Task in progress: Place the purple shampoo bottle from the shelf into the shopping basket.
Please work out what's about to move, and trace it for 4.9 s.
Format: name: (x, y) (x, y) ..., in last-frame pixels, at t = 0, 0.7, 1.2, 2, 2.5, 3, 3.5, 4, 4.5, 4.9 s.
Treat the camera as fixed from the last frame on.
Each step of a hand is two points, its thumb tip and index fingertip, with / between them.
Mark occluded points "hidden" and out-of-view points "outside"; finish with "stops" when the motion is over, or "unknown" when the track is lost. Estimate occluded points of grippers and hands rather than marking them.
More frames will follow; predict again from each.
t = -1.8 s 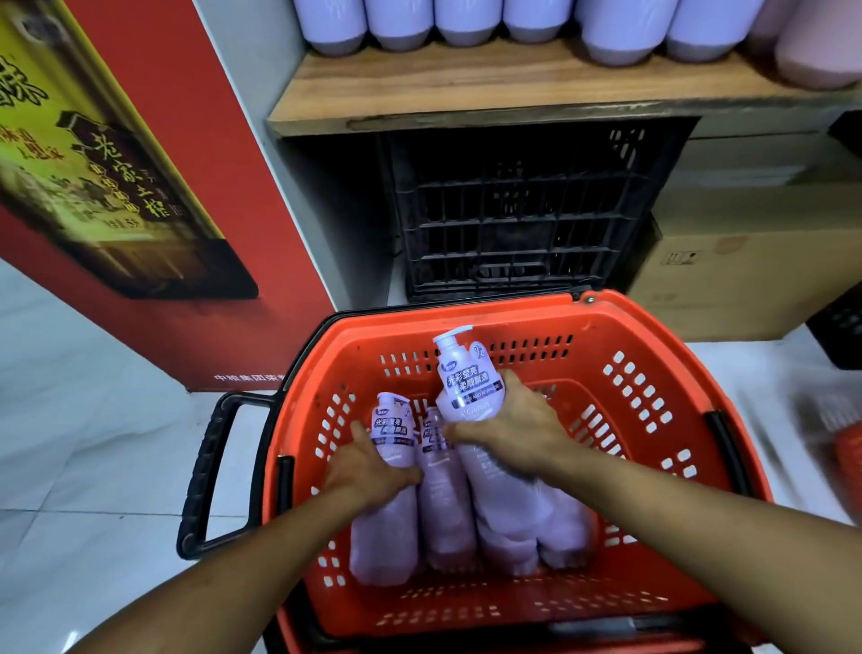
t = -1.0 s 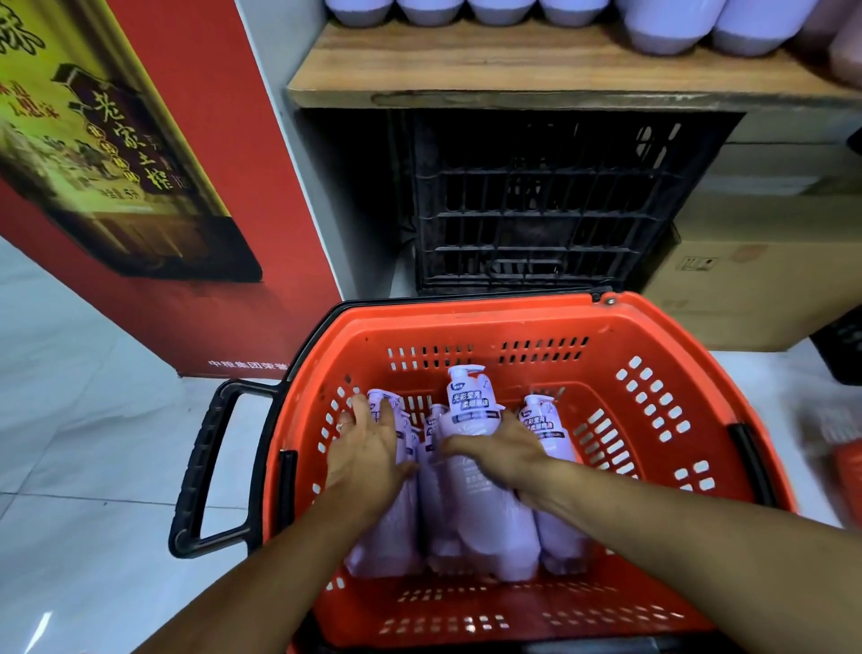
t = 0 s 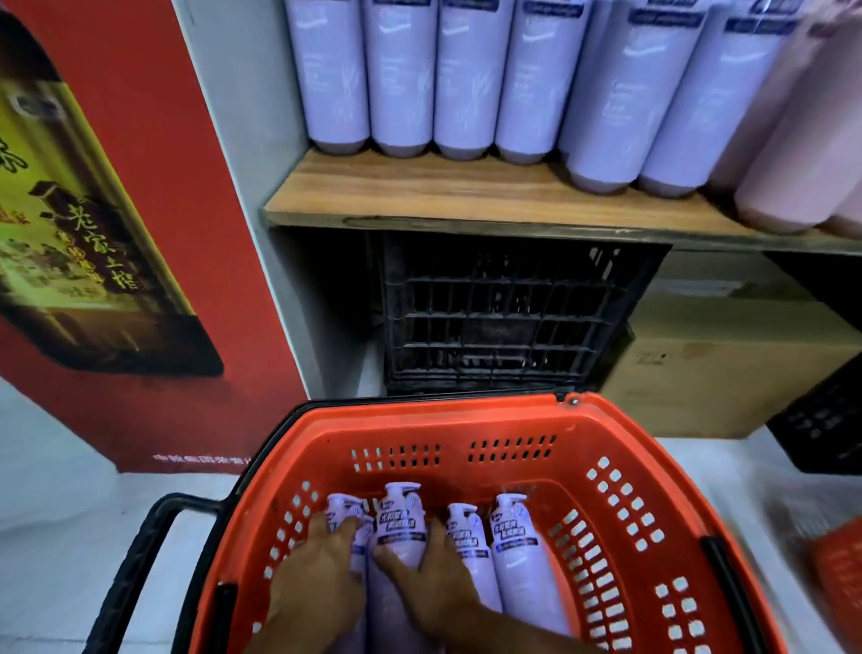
purple shampoo pump bottle: (400, 587) (416, 619) stops
purple shampoo pump bottle: (633, 89) (633, 89) (633, 89) (581, 55) (552, 58) (534, 57) (511, 62) (485, 139) (479, 512) (490, 578)
purple shampoo pump bottle: (714, 97) (714, 97) (714, 97) (678, 65) (684, 66) (655, 71) (646, 79) (641, 163) (566, 477) (566, 533)
left hand: (363, 551)/(366, 501) (399, 435)/(399, 408) (635, 122)/(588, 65) (616, 126)/(544, 74) (588, 127)/(512, 72) (594, 99)/(498, 39) (577, 52)/outside (563, 122)/(442, 68) (523, 477)/(462, 451) (531, 539)/(472, 499)
right hand: (373, 541)/(419, 508) (509, 329)/(508, 370) (660, 136)/(710, 127) (639, 142)/(723, 111) (633, 102)/(707, 85) (618, 85)/(676, 40) (610, 44)/outside (602, 134)/(683, 82) (522, 445)/(557, 414) (519, 501)/(555, 469)

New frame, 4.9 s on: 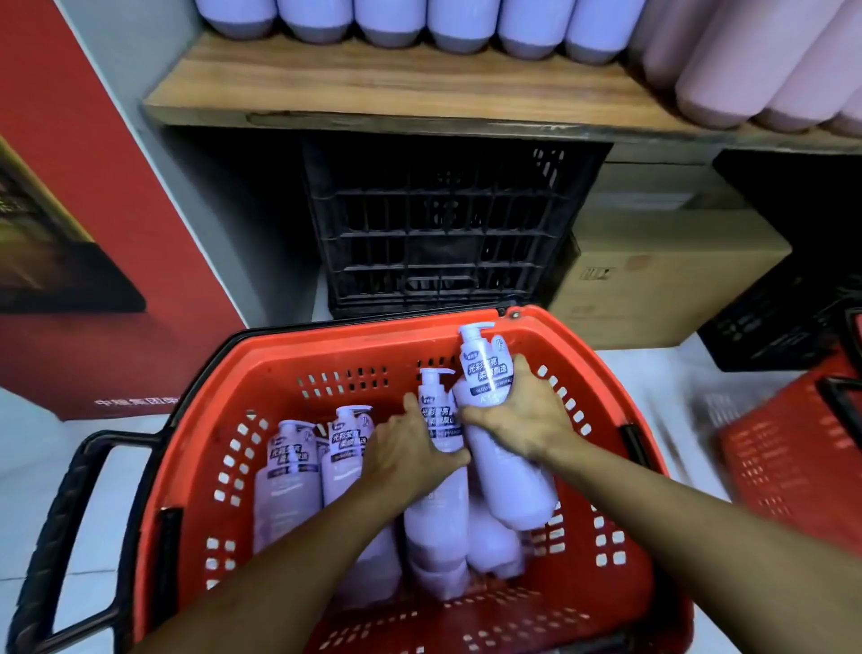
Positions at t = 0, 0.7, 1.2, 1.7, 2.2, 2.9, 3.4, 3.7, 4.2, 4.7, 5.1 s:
purple shampoo pump bottle: (436, 479) (426, 509) (426, 507) (427, 505) (421, 500) hidden hidden hidden hidden hidden hidden
purple shampoo pump bottle: (504, 434) (491, 472) (482, 481) (482, 488) (483, 490) hidden hidden hidden hidden hidden hidden
purple shampoo pump bottle: (238, 16) (238, 16) (238, 16) (238, 16) (238, 16) (238, 16) (238, 16) (238, 16) outside outside outside
purple shampoo pump bottle: (317, 19) (317, 19) (317, 19) (317, 19) (317, 19) (317, 19) (317, 19) (317, 19) outside outside outside
left hand: (473, 442)/(419, 413) (456, 464)/(392, 437) (450, 470)/(399, 400) (452, 469)/(399, 400) (435, 436)/(409, 391) outside outside outside outside outside outside
right hand: (458, 409)/(495, 379) (449, 444)/(487, 416) (439, 448)/(471, 422) (453, 423)/(481, 413) (447, 415)/(476, 434) outside outside outside outside outside outside

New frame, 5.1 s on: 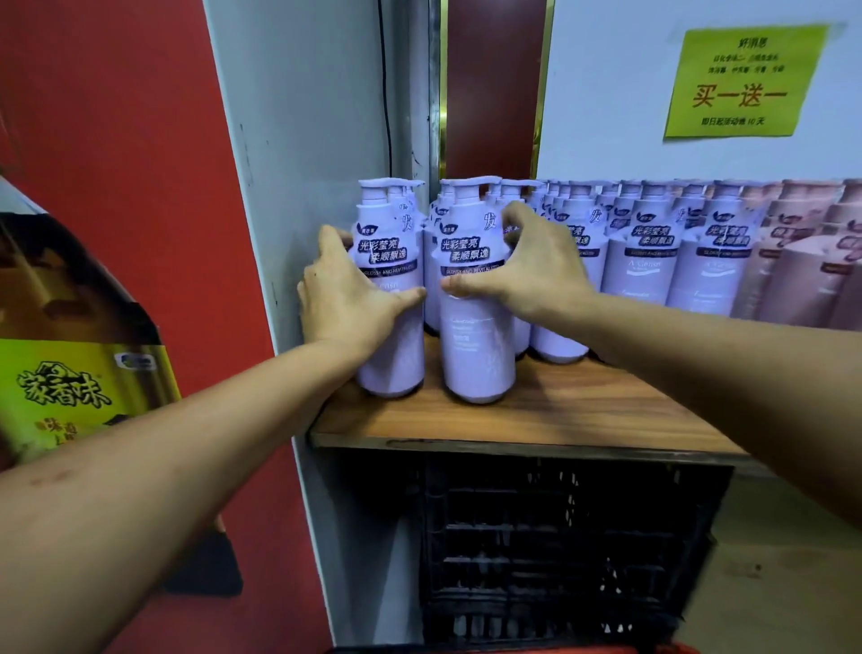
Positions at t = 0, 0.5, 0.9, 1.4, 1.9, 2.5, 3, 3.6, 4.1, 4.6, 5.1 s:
purple shampoo pump bottle: (388, 291) (410, 302) (409, 299) (416, 341) (403, 627) outside outside outside outside outside outside
purple shampoo pump bottle: (474, 293) (489, 293) (490, 295) (535, 347) (531, 644) outside outside outside outside outside outside
left hand: (427, 285)/(357, 246) (462, 330)/(375, 257) (454, 356)/(411, 314) (484, 432)/(417, 369) outside outside outside outside outside outside (460, 380)/(454, 357)
right hand: (442, 279)/(489, 243) (455, 310)/(496, 270) (455, 341)/(478, 303) (508, 434)/(516, 368) outside outside outside outside outside outside (551, 347)/(573, 327)

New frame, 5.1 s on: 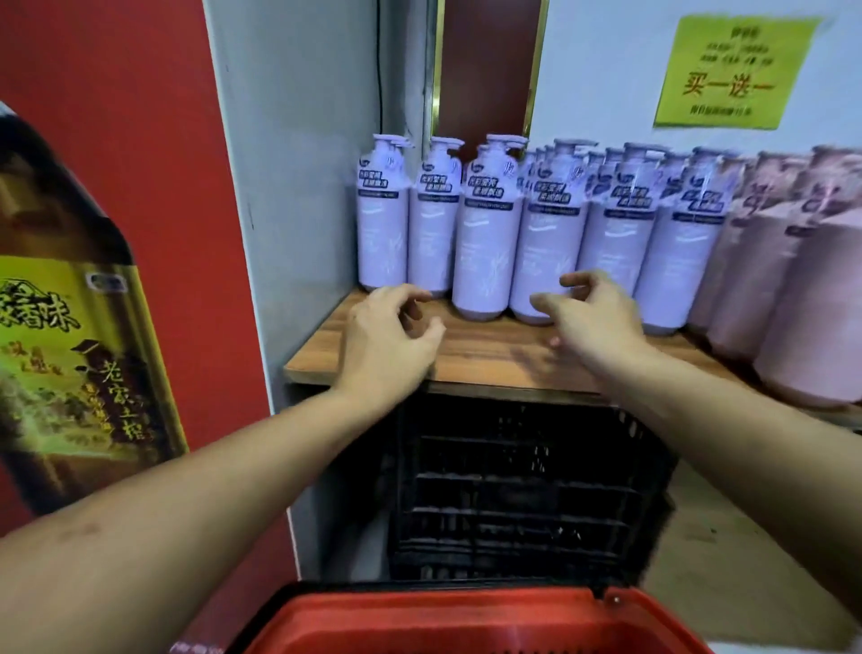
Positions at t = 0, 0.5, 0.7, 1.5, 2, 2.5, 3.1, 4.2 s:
purple shampoo pump bottle: (486, 232) (490, 231) (488, 230) (405, 231) (403, 230) (405, 229) (437, 251) outside
purple shampoo pump bottle: (550, 236) (550, 236) (550, 236) (539, 235) (532, 235) (522, 239) (583, 261) outside
left hand: (435, 322)/(431, 300) (491, 308)/(439, 256) (497, 294)/(443, 254) (433, 295)/(383, 266) (440, 283)/(389, 253) (443, 269)/(383, 231) (482, 314)/(409, 263) outside
right hand: (527, 297)/(549, 282) (533, 305)/(550, 287) (542, 307)/(560, 278) (524, 303)/(548, 291) (495, 272)/(541, 272) (476, 247)/(533, 221) (513, 280)/(568, 250) outside

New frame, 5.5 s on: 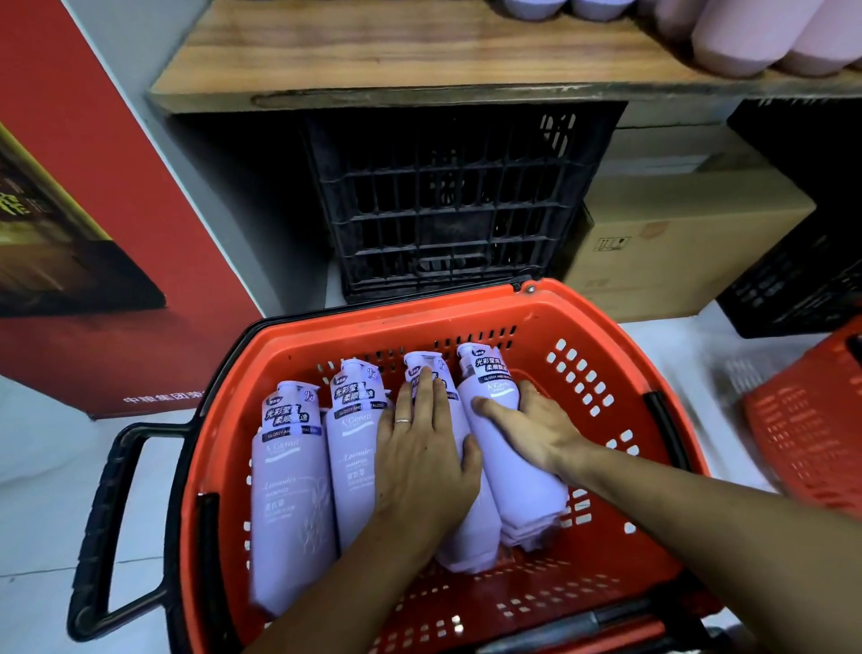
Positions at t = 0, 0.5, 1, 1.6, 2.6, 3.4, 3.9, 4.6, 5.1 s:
purple shampoo pump bottle: (451, 463) (450, 461) (433, 469) stops
purple shampoo pump bottle: (533, 9) (533, 9) (533, 9) (533, 9) outside outside outside outside hidden
purple shampoo pump bottle: (602, 9) (602, 9) (602, 9) (602, 9) (602, 9) outside outside hidden hidden
left hand: (468, 438)/(433, 384) (472, 432)/(450, 375) (399, 297)/(402, 298) outside outside outside outside outside outside
right hand: (474, 399)/(501, 397) (475, 388)/(502, 393) (545, 251)/(542, 297) outside/(481, 1) outside outside outside outside outside

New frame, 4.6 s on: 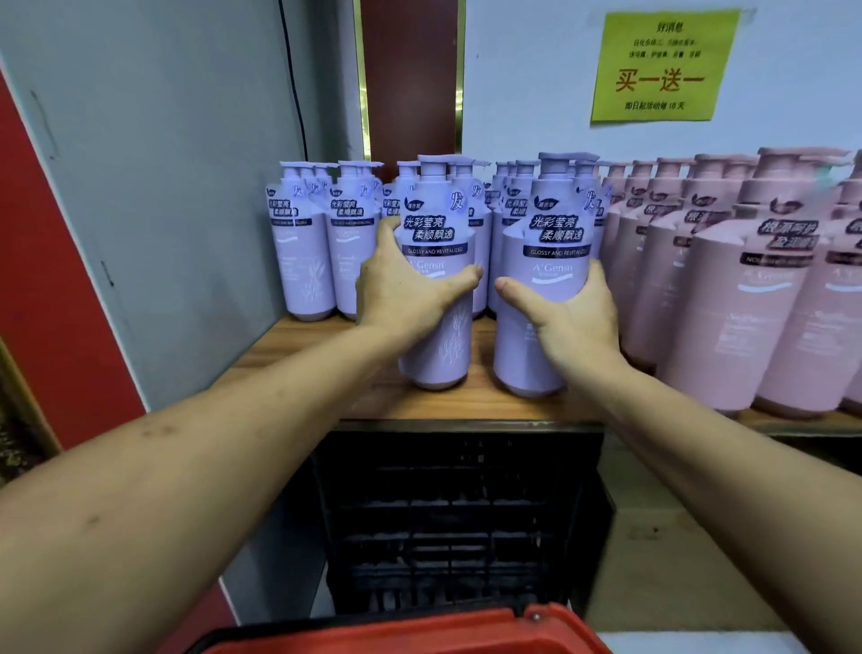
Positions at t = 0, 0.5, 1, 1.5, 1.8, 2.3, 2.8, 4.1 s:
purple shampoo pump bottle: (435, 276) (298, 424) outside outside outside outside outside hidden
purple shampoo pump bottle: (541, 279) (476, 404) outside outside outside outside outside hidden
left hand: (480, 267)/(409, 222) (409, 372)/(328, 317) outside outside outside outside outside (330, 317)/(305, 298)
right hand: (495, 280)/(546, 264) (403, 393)/(480, 360) outside outside outside outside outside (376, 340)/(385, 336)

